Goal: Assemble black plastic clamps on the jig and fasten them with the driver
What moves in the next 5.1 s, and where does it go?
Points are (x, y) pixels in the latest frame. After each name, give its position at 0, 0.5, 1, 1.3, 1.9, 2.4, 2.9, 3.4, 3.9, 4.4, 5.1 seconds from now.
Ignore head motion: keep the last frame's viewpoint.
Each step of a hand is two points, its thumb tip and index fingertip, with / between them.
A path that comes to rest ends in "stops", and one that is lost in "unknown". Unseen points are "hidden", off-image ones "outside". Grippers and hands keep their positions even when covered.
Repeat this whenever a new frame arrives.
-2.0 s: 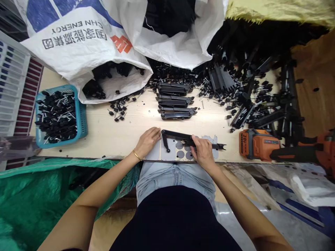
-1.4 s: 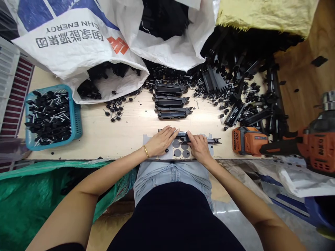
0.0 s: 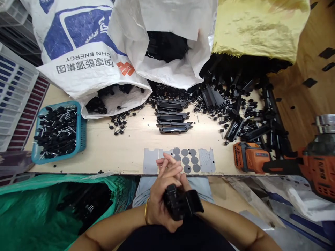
black plastic clamp: (180, 202) (175, 138) (172, 139) stops
black plastic channel piece: hidden (211, 96) (219, 90) (209, 125) (197, 162) (180, 156) stops
black L-shaped plastic lever: hidden hidden hidden (98, 103) (138, 133) (170, 158) (171, 155) (172, 155) hidden hidden hidden
left hand: (189, 216)/(182, 181) (184, 145)/(186, 137) (100, 111)/(101, 107) (108, 108)/(103, 106) (161, 168)/(163, 159) (173, 159)/(172, 152) (172, 157)/(171, 149) (173, 158)/(172, 150) (173, 156)/(173, 149) (174, 155)/(173, 149) (175, 153)/(175, 147)

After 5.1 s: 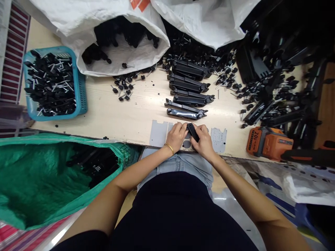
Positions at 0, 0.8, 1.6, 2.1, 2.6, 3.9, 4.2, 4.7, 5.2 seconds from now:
black plastic channel piece: (193, 132) (194, 132) (193, 133) (196, 138) (196, 131) (198, 147) (198, 147) (197, 149) (194, 150)
black L-shaped plastic lever: hidden hidden (186, 129) (184, 138) (181, 149) (187, 176) (187, 176) (187, 179) (182, 179)
black forked plastic arm: hidden hidden hidden hidden (297, 90) (228, 132) (226, 131) (222, 131) (223, 136)
left hand: (188, 129)/(187, 123) (190, 128)/(190, 122) (189, 128)/(190, 122) (189, 134)/(198, 127) (193, 135)/(191, 131) (191, 154)/(193, 146) (192, 154)/(194, 145) (190, 156)/(192, 147) (188, 158)/(190, 147)
right hand: (192, 136)/(189, 123) (194, 137)/(191, 121) (194, 137)/(191, 122) (197, 138)/(195, 129) (274, 83)/(261, 85) (213, 132)/(208, 139) (212, 132)/(205, 138) (207, 133)/(202, 140) (209, 135)/(201, 143)

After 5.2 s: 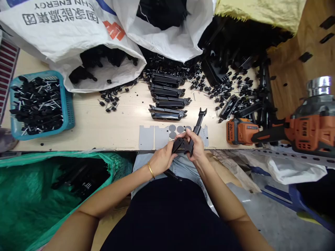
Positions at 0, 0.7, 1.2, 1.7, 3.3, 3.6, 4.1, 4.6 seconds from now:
black plastic channel piece: (177, 145) (179, 151) (175, 152) (174, 148) (175, 137) (170, 135) (175, 141) (174, 140)
black L-shaped plastic lever: (172, 174) (175, 182) (178, 183) (178, 178) (176, 165) (179, 161) (180, 166) (180, 165)
black forked plastic arm: (197, 127) (201, 131) (200, 137) (192, 130) (184, 117) (183, 113) stops
left hand: (175, 154)/(175, 144) (177, 160)/(176, 149) (176, 160)/(174, 151) (173, 156)/(172, 145) (174, 147)/(174, 134) (178, 143)/(174, 138) (176, 149)/(176, 141) (177, 148)/(176, 142)
right hand: (187, 128)/(181, 137) (188, 136)/(191, 146) (186, 140)/(188, 148) (179, 134)/(181, 141) (174, 119)/(176, 127) (174, 116)/(172, 124) (174, 118)/(178, 127) (173, 116)/(176, 126)

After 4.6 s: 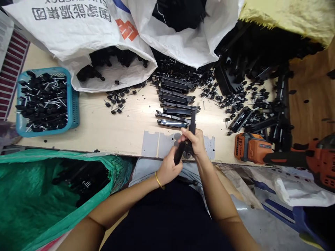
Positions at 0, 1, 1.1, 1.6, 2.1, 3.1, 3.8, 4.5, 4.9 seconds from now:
black plastic channel piece: (180, 153) (181, 154) (181, 154) (182, 154) (182, 155) (181, 141) (181, 141) (182, 139) (175, 136)
black L-shaped plastic lever: (183, 181) (181, 184) (180, 184) (181, 183) (182, 186) hidden hidden (161, 149) (160, 139)
black forked plastic arm: (192, 127) (196, 124) (195, 124) (201, 128) (204, 131) (203, 144) stops
left hand: (182, 161)/(181, 154) (181, 164)/(183, 157) (179, 165)/(181, 157) (179, 164)/(182, 156) (180, 165)/(182, 156) (180, 142)/(180, 135) (182, 145)/(180, 136) (186, 144)/(186, 133) (140, 92)/(139, 90)
right hand: (181, 128)/(183, 138) (185, 126)/(190, 138) (185, 128)/(190, 138) (190, 128)/(191, 139) (192, 130)/(194, 142) (185, 145)/(186, 136) (186, 148)/(185, 138) (212, 102)/(211, 97) (212, 112)/(212, 107)

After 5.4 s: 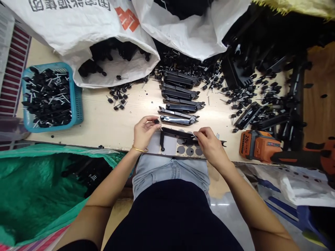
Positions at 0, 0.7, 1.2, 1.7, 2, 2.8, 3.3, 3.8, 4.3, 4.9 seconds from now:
black plastic channel piece: (178, 133) (179, 133) (178, 132) (179, 130) (179, 132) (181, 151) (174, 161) (182, 159) (178, 150) (188, 148)
black L-shaped plastic lever: (162, 137) (163, 137) (162, 136) (162, 136) (163, 140) (163, 164) (168, 180) (177, 179) (163, 165) (175, 168)
black forked plastic arm: (206, 142) (207, 144) (207, 142) (208, 142) (208, 142) (212, 147) (199, 132) (208, 132) (205, 134) (220, 136)
small black-headed metal pin: (157, 121) (163, 129) hidden hidden hidden hidden hidden hidden hidden hidden
left hand: (161, 124)/(157, 119) (162, 129)/(164, 129) (162, 129)/(165, 128) (164, 131)/(163, 130) (168, 143)/(170, 131) (166, 185)/(182, 148) (177, 138)/(191, 160) (187, 150)/(190, 153) (177, 185)/(187, 144) (186, 174)/(191, 143)
right hand: (198, 138)/(192, 135) (192, 147)/(192, 134) (195, 144)/(192, 133) (195, 142)/(191, 131) (194, 143)/(192, 131) (198, 154)/(190, 144) (205, 149)/(205, 140) (208, 130)/(199, 133) (211, 124)/(203, 131) (238, 129)/(220, 134)

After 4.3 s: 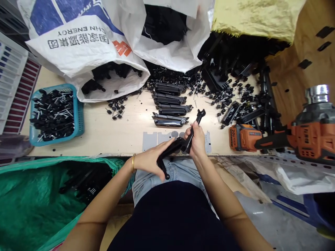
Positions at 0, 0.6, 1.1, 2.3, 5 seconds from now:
black plastic channel piece: (173, 148) (181, 144) (167, 143) (188, 163) hidden
black L-shaped plastic lever: (161, 165) (172, 166) hidden hidden hidden
black forked plastic arm: (194, 130) (206, 130) (187, 135) (203, 163) hidden
orange cordless driver: (285, 139) (285, 139) (285, 139) (285, 139) (182, 91)
left hand: (173, 175)/(179, 140) (182, 168)/(182, 137) (170, 149)/(171, 140) (198, 166)/(193, 149) (186, 99)/(183, 96)
right hand: (196, 119)/(192, 127) (215, 118)/(204, 127) (187, 146)/(189, 138) (192, 139)/(179, 132) (162, 97)/(165, 90)

